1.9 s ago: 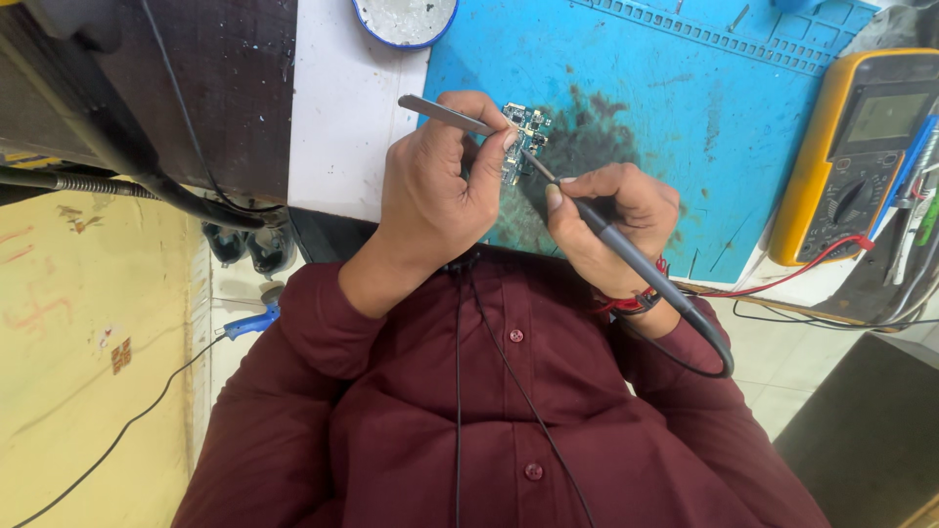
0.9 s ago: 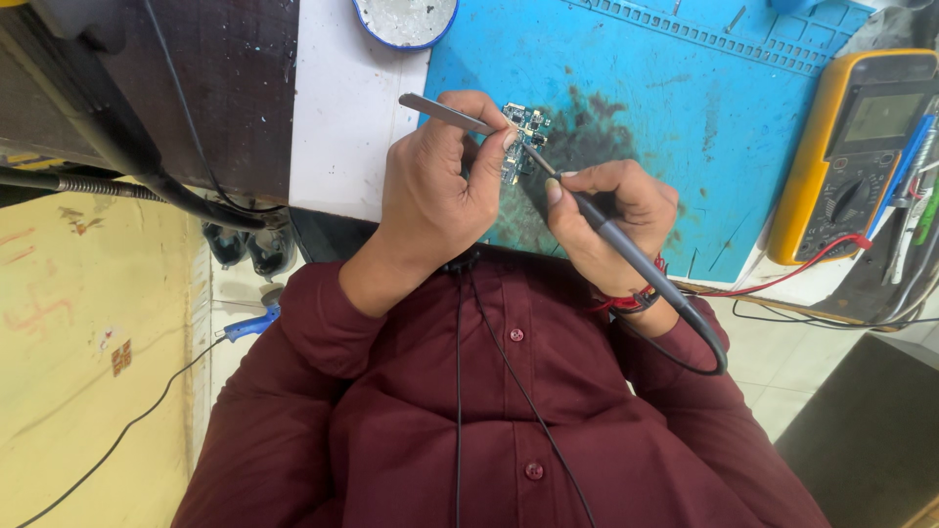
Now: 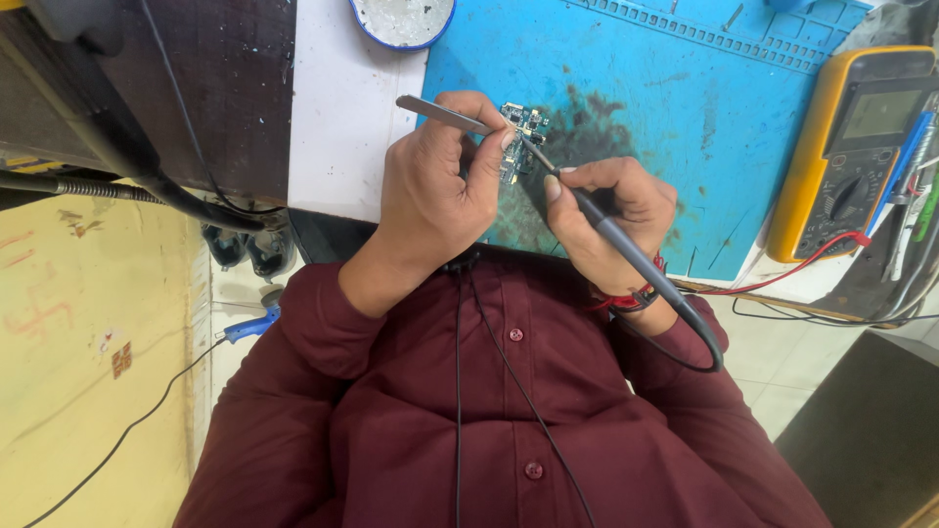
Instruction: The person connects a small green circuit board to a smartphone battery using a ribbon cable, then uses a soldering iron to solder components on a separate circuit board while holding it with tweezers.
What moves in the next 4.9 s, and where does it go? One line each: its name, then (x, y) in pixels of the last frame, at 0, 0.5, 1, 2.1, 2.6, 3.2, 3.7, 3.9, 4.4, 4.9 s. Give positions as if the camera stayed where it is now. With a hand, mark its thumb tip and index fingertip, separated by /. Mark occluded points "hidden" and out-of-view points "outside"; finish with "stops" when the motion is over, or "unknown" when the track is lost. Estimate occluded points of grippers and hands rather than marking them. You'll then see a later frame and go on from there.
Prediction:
metal tweezers: (452, 117) (452, 118) (452, 116) (452, 115) (450, 118) (453, 120) (404, 117) (410, 114) (446, 123) (455, 123)
grey soldering iron: (609, 230) (611, 232) (607, 228) (608, 227) (609, 220) (622, 216) (563, 201) (566, 201) (619, 225) (615, 230)
left hand: (508, 129)/(492, 120) (508, 131)/(491, 118) (507, 129)/(489, 117) (508, 129)/(491, 120) (507, 128)/(493, 118) (505, 130)/(494, 116) (472, 119)/(455, 102) (481, 123)/(461, 110) (508, 131)/(493, 121) (510, 131)/(499, 124)
right hand: (556, 181)/(572, 178) (556, 181)/(572, 178) (555, 179)/(571, 176) (556, 175)/(574, 174) (563, 167)/(586, 154) (572, 165)/(582, 138) (506, 185)/(545, 126) (505, 186)/(556, 127) (573, 171)/(590, 167) (568, 179)/(584, 182)

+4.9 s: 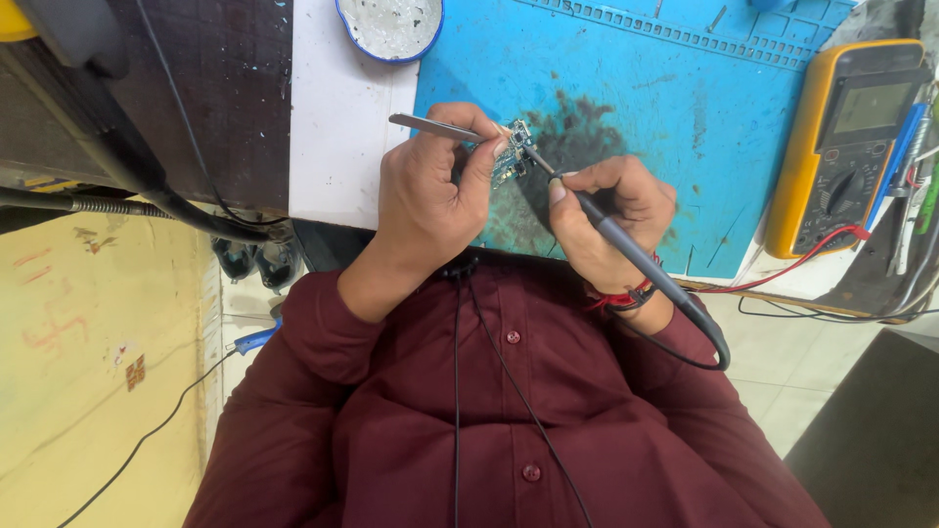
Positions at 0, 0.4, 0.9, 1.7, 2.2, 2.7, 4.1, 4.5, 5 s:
metal tweezers: (446, 131) (446, 128) (445, 129) (439, 128) (440, 128) (440, 127) (414, 126) (430, 127) (450, 134)
left hand: (500, 137)/(488, 130) (500, 137)/(488, 127) (499, 137)/(487, 127) (493, 130)/(481, 124) (493, 133)/(481, 124) (494, 133)/(482, 123) (484, 132)/(465, 117) (493, 130)/(478, 130) (504, 143)/(487, 135)
right hand: (561, 182)/(576, 184) (562, 180)/(577, 182) (557, 190)/(570, 192) (556, 185)/(569, 188) (555, 188)/(567, 188) (556, 188)/(569, 188) (558, 172)/(578, 152) (554, 192)/(566, 184) (558, 191)/(574, 194)

